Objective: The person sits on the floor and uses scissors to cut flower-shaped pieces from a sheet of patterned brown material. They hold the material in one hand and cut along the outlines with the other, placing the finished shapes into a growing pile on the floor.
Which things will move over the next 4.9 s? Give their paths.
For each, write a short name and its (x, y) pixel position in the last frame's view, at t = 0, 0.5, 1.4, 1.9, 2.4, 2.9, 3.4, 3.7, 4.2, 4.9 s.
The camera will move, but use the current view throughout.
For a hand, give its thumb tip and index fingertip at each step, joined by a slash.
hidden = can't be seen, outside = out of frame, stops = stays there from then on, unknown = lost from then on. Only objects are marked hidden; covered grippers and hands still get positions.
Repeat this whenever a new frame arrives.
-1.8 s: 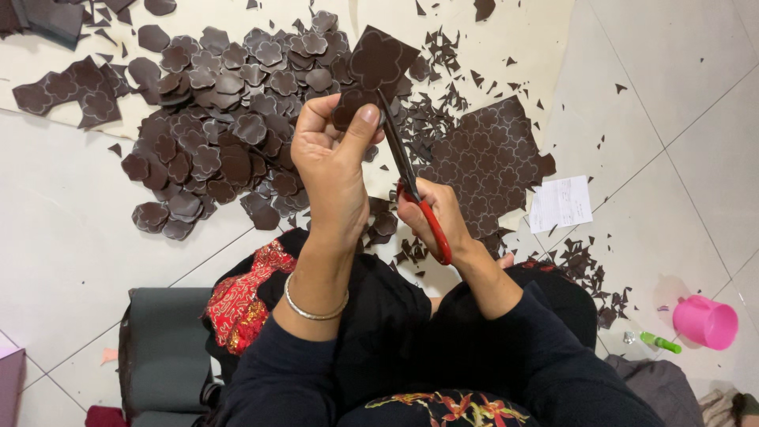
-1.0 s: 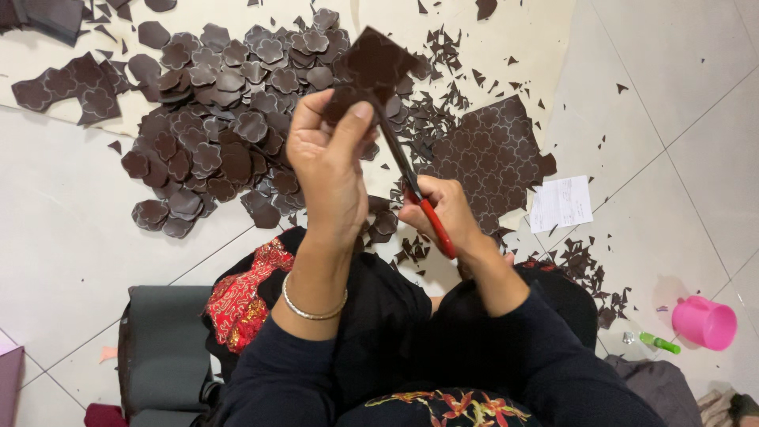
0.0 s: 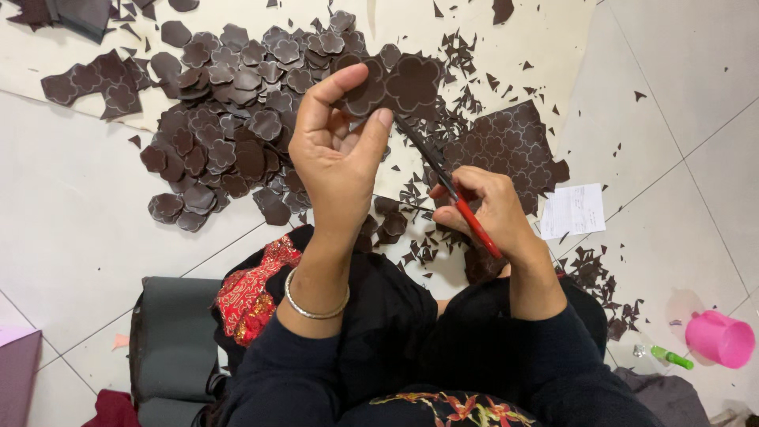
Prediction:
small brown flower-outlined piece: (387, 85) (390, 94) (392, 96) (390, 102) (388, 103) (378, 98) (396, 108) (393, 99) stops
left hand: (382, 115)/(359, 76) (390, 117)/(365, 78) (391, 120)/(366, 78) (389, 126)/(368, 81) (387, 128)/(368, 81) (388, 124)/(367, 74) (396, 134)/(378, 80) (396, 128)/(372, 74) (389, 128)/(367, 72) (389, 132)/(370, 66)
right hand: (431, 216)/(439, 195) (432, 220)/(444, 199) (442, 225)/(448, 210) (445, 231)/(463, 216) (448, 227)/(468, 220) (453, 225)/(450, 221) (466, 228)/(459, 225) (462, 225)/(459, 223) (454, 227)/(465, 220) (452, 225)/(473, 219)

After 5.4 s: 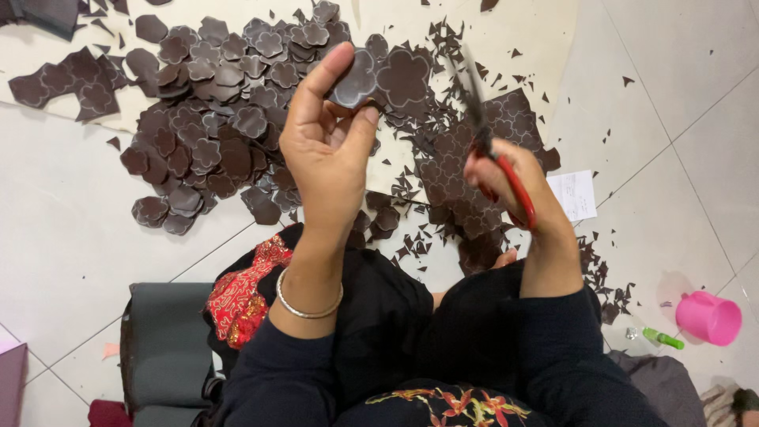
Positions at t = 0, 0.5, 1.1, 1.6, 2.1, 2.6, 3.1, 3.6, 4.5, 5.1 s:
red-handled scissors: (485, 140) (547, 119) (571, 125) (527, 132) (455, 163) (455, 164) (456, 167) (459, 169) (501, 130) (440, 159)
small brown flower-outlined piece: (376, 78) (469, 116) (479, 139) (456, 135) (429, 125) (428, 126) (428, 127) (427, 127) (443, 153) (394, 100)
left hand: (375, 109)/(344, 55) (451, 154)/(463, 109) (449, 142)/(456, 113) (460, 139)/(457, 147) (433, 123)/(433, 131) (434, 124)/(435, 128) (433, 127)/(432, 137) (433, 125)/(434, 130) (422, 166)/(431, 122) (388, 104)/(380, 81)
right hand: (469, 160)/(472, 175) (493, 144)/(503, 139) (519, 147)/(523, 135) (517, 169)/(481, 138) (461, 205)/(427, 159) (469, 209)/(428, 171) (482, 211)/(435, 191) (486, 207)/(447, 200) (466, 159)/(458, 164) (446, 198)/(408, 161)

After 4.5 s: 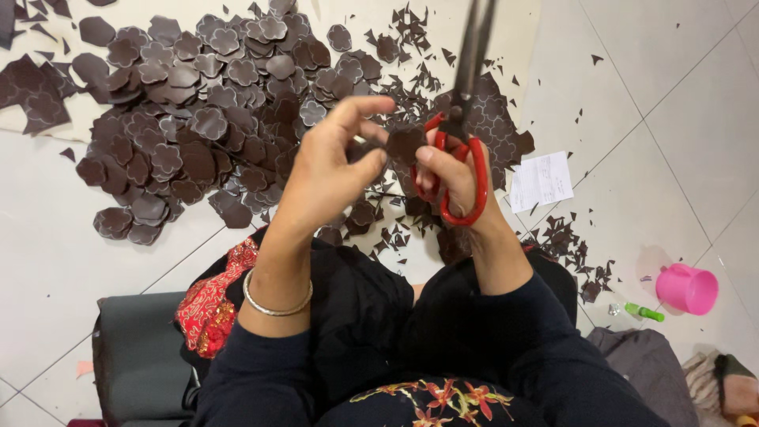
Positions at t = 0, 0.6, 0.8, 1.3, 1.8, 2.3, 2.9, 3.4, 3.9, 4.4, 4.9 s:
red-handled scissors: (458, 116) (396, 150) (380, 160) (390, 164) (398, 163) stops
small brown flower-outlined piece: (401, 144) (341, 91) (349, 104) (362, 119) (370, 119) stops
left hand: (378, 158)/(384, 113) (334, 96)/(324, 73) (343, 102)/(338, 70) (367, 115)/(341, 70) (378, 117)/(358, 87) (381, 122)/(359, 91) stops
right hand: (425, 148)/(419, 154) (400, 190)/(368, 154) (386, 213)/(358, 156) (409, 216)/(367, 158) (421, 211)/(366, 174) (430, 208)/(368, 176) (431, 207)/(371, 178) (430, 205)/(371, 171) (427, 204)/(373, 174) (429, 205)/(378, 182) (429, 205)/(384, 189)

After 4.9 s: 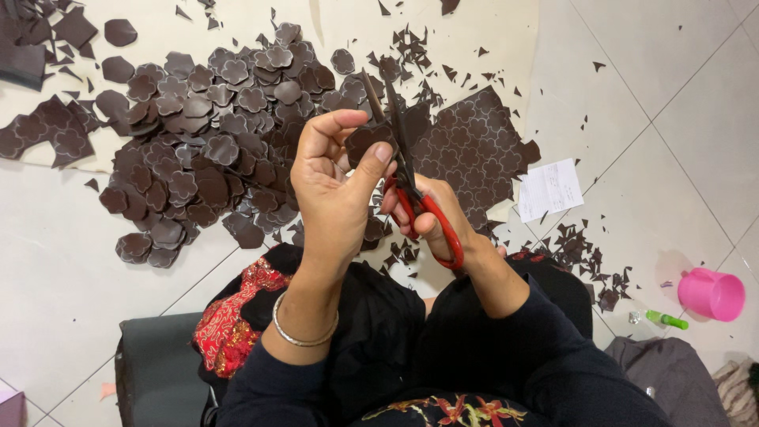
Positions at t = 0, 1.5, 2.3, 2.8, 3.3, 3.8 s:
red-handled scissors: (404, 178) (420, 177) (426, 181) (457, 132) (484, 119) (477, 120)
small brown flower-outlined piece: (372, 141) (376, 138) (374, 143) (401, 146) (426, 145) (404, 152)
left hand: (384, 146)/(362, 117) (384, 147)/(367, 113) (384, 148)/(357, 113) (387, 144)/(393, 125) (409, 146)/(412, 139) (403, 153)/(406, 142)
right hand: (432, 223)/(390, 207) (455, 224)/(399, 195) (463, 223)/(422, 211) (432, 164)/(425, 158) (447, 152)/(440, 152) (442, 157)/(433, 153)

